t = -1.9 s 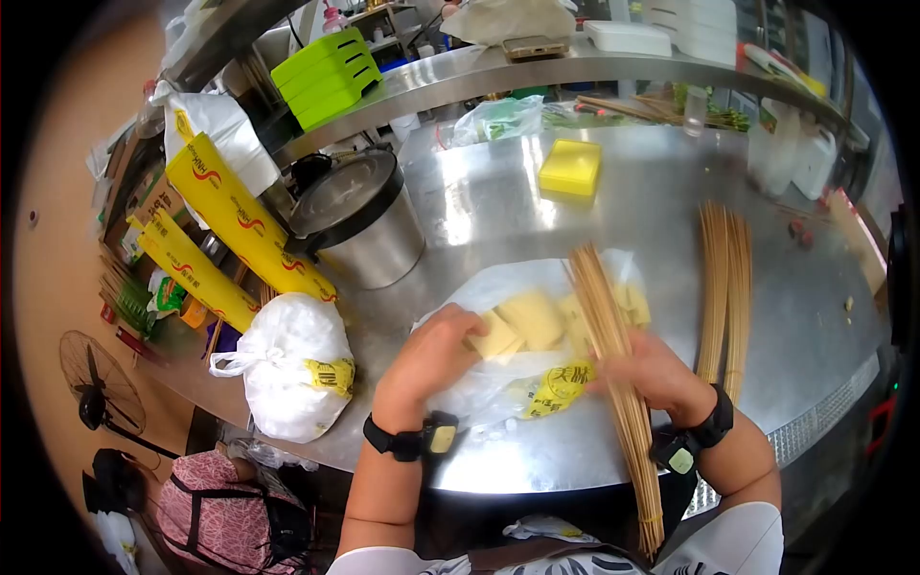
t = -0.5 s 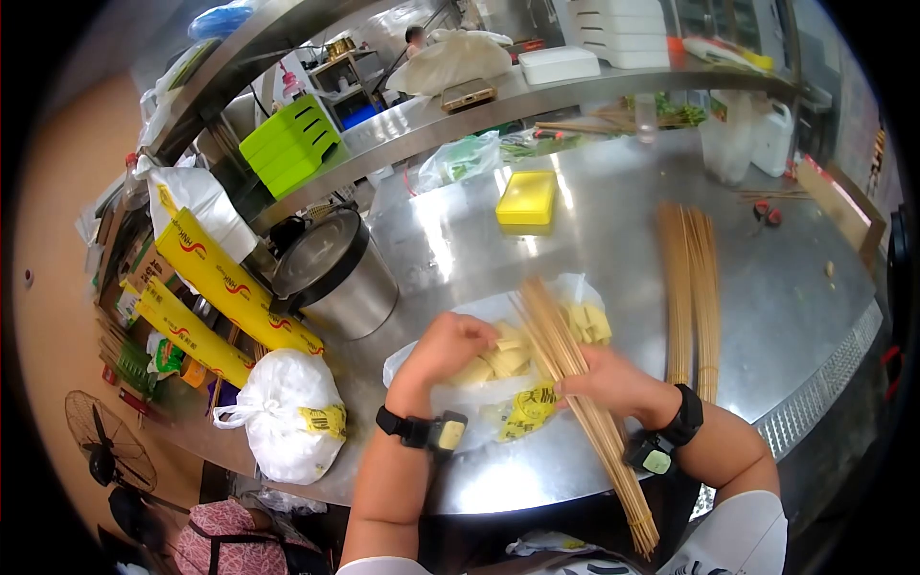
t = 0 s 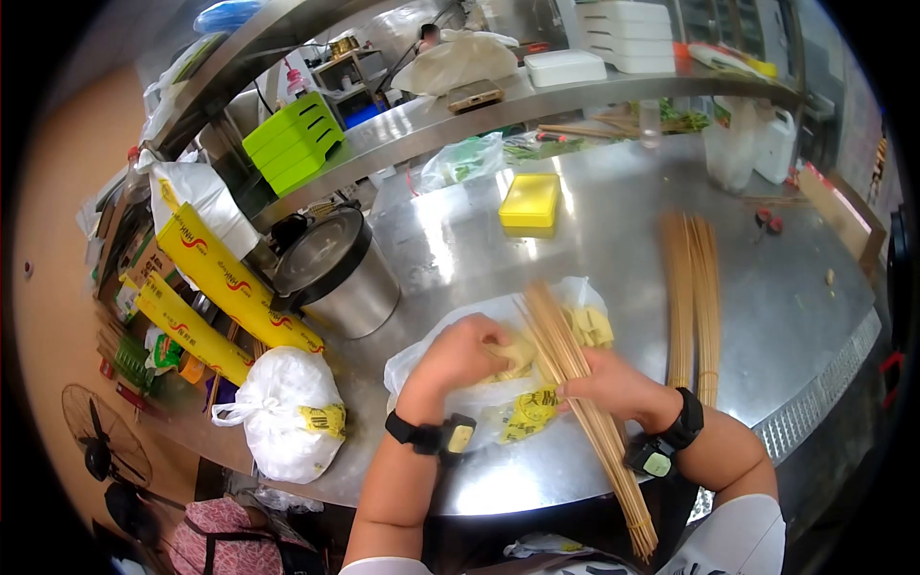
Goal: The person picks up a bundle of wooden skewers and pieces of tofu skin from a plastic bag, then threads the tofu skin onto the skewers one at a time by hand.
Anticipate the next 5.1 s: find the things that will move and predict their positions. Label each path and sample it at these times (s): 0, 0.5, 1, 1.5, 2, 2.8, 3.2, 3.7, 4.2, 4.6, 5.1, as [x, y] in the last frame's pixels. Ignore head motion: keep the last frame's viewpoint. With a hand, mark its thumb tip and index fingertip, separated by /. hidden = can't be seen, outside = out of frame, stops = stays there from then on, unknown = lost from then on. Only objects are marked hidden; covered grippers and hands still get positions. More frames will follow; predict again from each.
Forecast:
pale yellow tofu skin piece: [509, 352] [511, 351] [471, 310] [487, 312] [486, 307] [492, 315] [500, 316] [515, 330] [507, 329] [515, 327] [527, 342]
left hand: [500, 350]/[498, 343] [503, 354]/[502, 349] [452, 303]/[457, 302] [475, 310]/[469, 293] [476, 308]/[464, 289] [484, 313]/[470, 281] [494, 317]/[486, 288] [508, 329]/[507, 307] [484, 310]/[487, 299] [507, 322]/[496, 306] [527, 338]/[521, 321]

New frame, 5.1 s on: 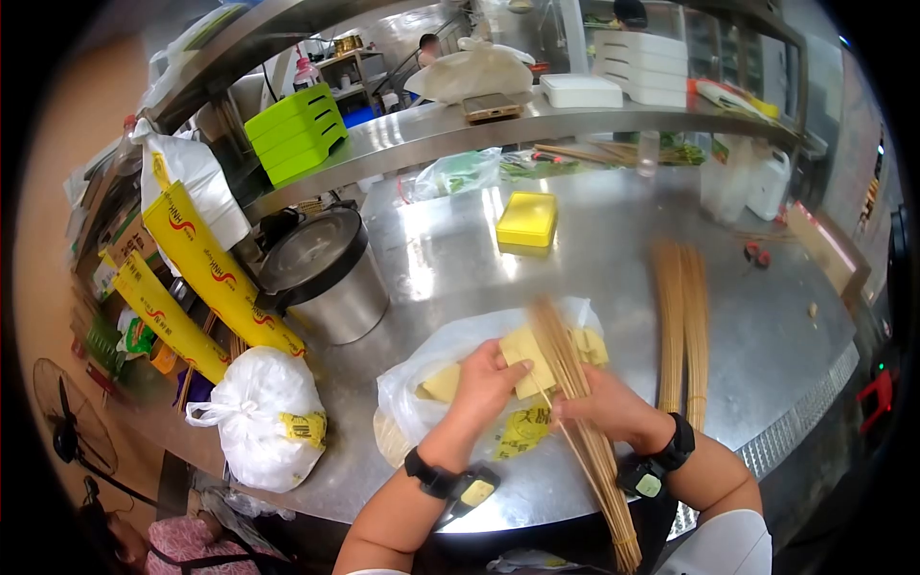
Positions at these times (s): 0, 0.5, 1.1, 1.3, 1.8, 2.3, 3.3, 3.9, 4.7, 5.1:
pale yellow tofu skin piece: hidden [496, 364] [501, 364] [491, 351] [490, 334] [488, 322] [498, 327] [508, 335] [506, 339] [514, 342]
left hand: [528, 357]/[520, 340] [475, 352]/[472, 336] [485, 362]/[487, 358] [470, 337]/[473, 333] [483, 330]/[485, 323] [482, 325]/[475, 311] [490, 328]/[473, 304] [497, 335]/[494, 317] [482, 325]/[482, 319] [503, 334]/[488, 321]

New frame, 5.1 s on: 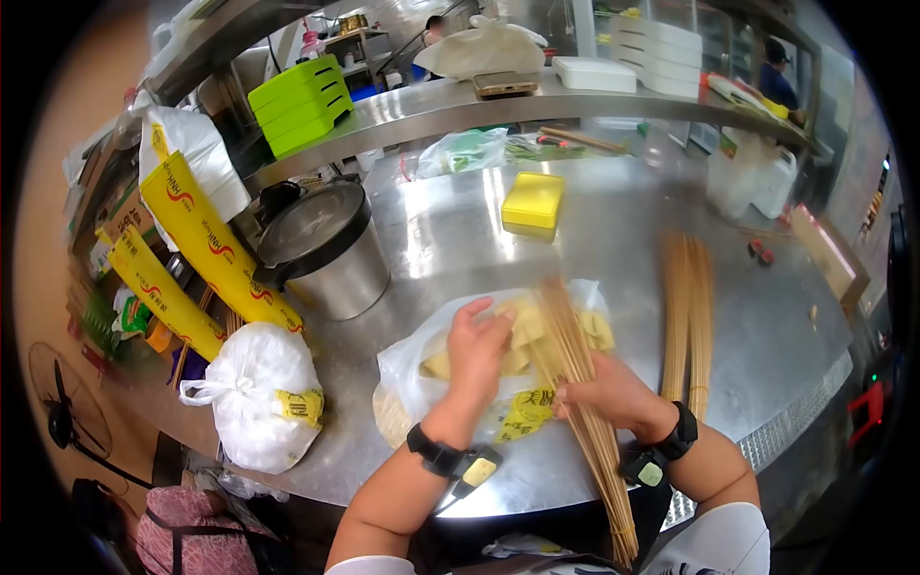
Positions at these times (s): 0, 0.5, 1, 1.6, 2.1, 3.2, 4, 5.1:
pale yellow tofu skin piece: [520, 322] [530, 324] [538, 341] [543, 348] [541, 349] hidden hidden hidden
pale yellow tofu skin piece: hidden hidden hidden [507, 348] [506, 348] [515, 342] [485, 296] [494, 304]
left hand: [510, 313]/[494, 299] [533, 340]/[516, 314] [539, 340]/[533, 329] [491, 345]/[496, 335] [492, 343]/[493, 337] [497, 322]/[494, 322] [484, 304]/[471, 281] [493, 308]/[481, 276]

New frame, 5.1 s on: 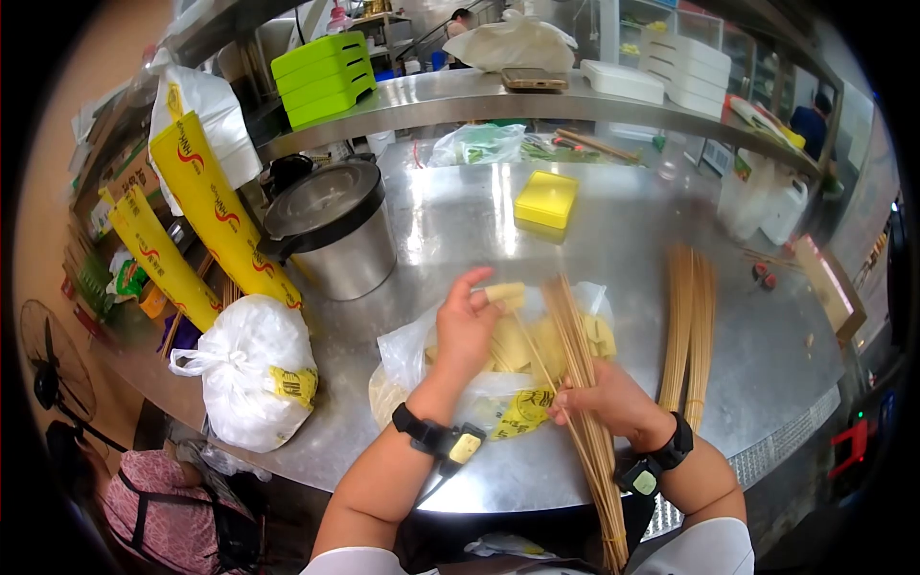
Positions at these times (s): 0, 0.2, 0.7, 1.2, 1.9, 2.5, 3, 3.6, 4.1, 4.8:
pale yellow tofu skin piece: [505, 298] [518, 302] [519, 315] [513, 311] [522, 314] [539, 333] [545, 339] [553, 343] [557, 340] hidden
pale yellow tofu skin piece: hidden hidden hidden hidden hidden hidden hidden [514, 347] [516, 341] [500, 310]
left hand: [503, 302]/[494, 269] [510, 308]/[508, 277] [512, 308]/[510, 293] [500, 297]/[496, 285] [509, 303]/[504, 298] [542, 343]/[524, 316] [547, 339]/[536, 327] [498, 345]/[504, 331] [501, 339]/[506, 334] [483, 295]/[483, 297]

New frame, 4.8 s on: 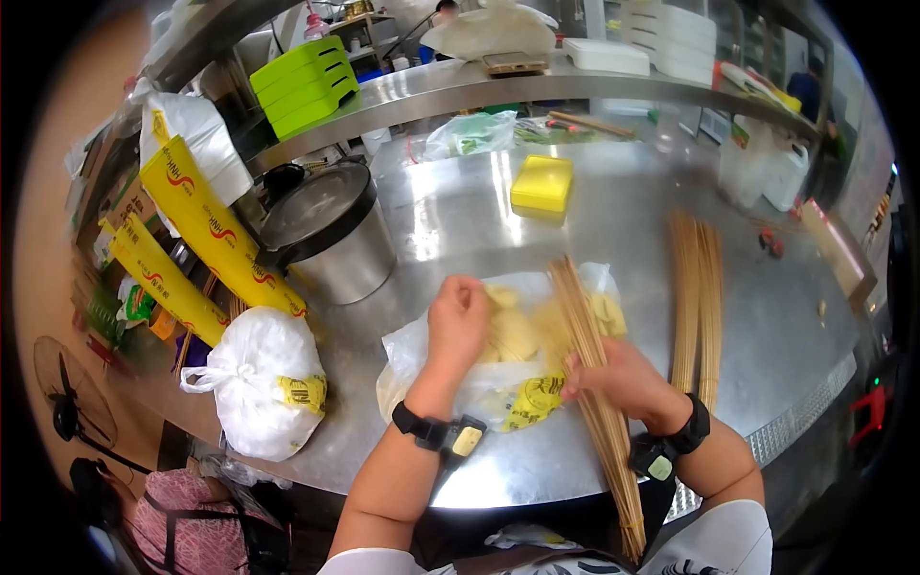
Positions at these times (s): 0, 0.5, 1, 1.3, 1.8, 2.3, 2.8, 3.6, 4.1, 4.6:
pale yellow tofu skin piece: [500, 300] [494, 284] [508, 288] [514, 290] [523, 307] [512, 301] [525, 310] [550, 323] [558, 330] [556, 330]
left hand: [481, 287]/[482, 289] [488, 284]/[476, 262] [502, 290]/[495, 265] [504, 289]/[501, 269] [518, 300]/[512, 280] [502, 288]/[500, 275] [518, 300]/[505, 281] [555, 333]/[537, 297] [543, 311]/[530, 295] [493, 313]/[497, 301]

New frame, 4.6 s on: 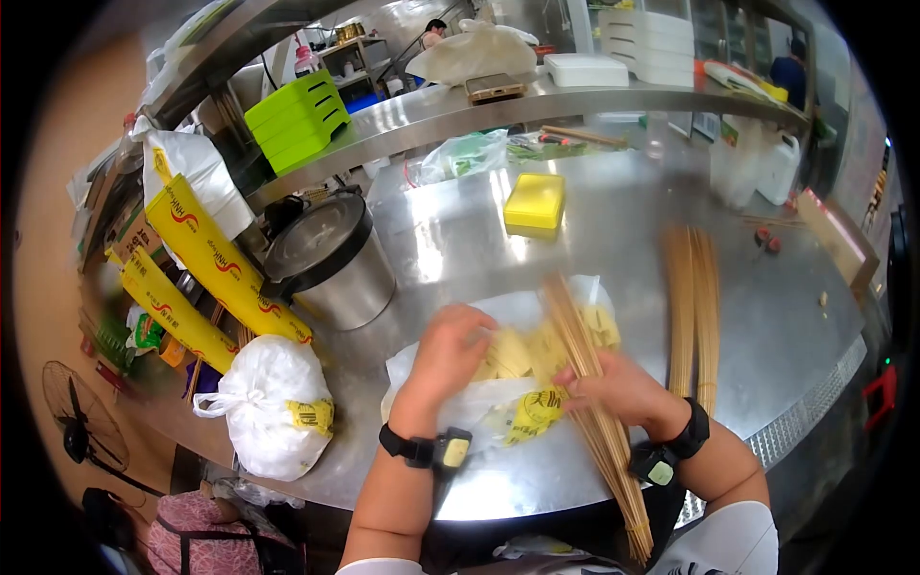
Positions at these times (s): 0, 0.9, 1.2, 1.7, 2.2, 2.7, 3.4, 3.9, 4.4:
bundle of wooden skewers: [599, 411] [597, 412] [595, 408] [579, 380] [578, 406] [589, 411] [591, 412] [587, 406] [590, 414]
pale yellow tofu skin piece: [507, 352] [515, 350] [512, 331] [497, 319] [483, 309] [480, 306] [489, 303] [499, 317] [506, 324]
left hand: [487, 334]/[489, 322] [503, 339]/[505, 333] [490, 325]/[493, 321] [496, 352]/[497, 353] [471, 303]/[470, 299] [476, 303]/[477, 297] [486, 305]/[487, 297] [499, 312]/[478, 285] [486, 309]/[479, 297]
right hand: [570, 380]/[563, 371] [566, 383]/[560, 376] [570, 380]/[561, 374] [573, 386]/[564, 365] [558, 394]/[551, 374] [561, 394]/[562, 385] [560, 399]/[562, 394] stops

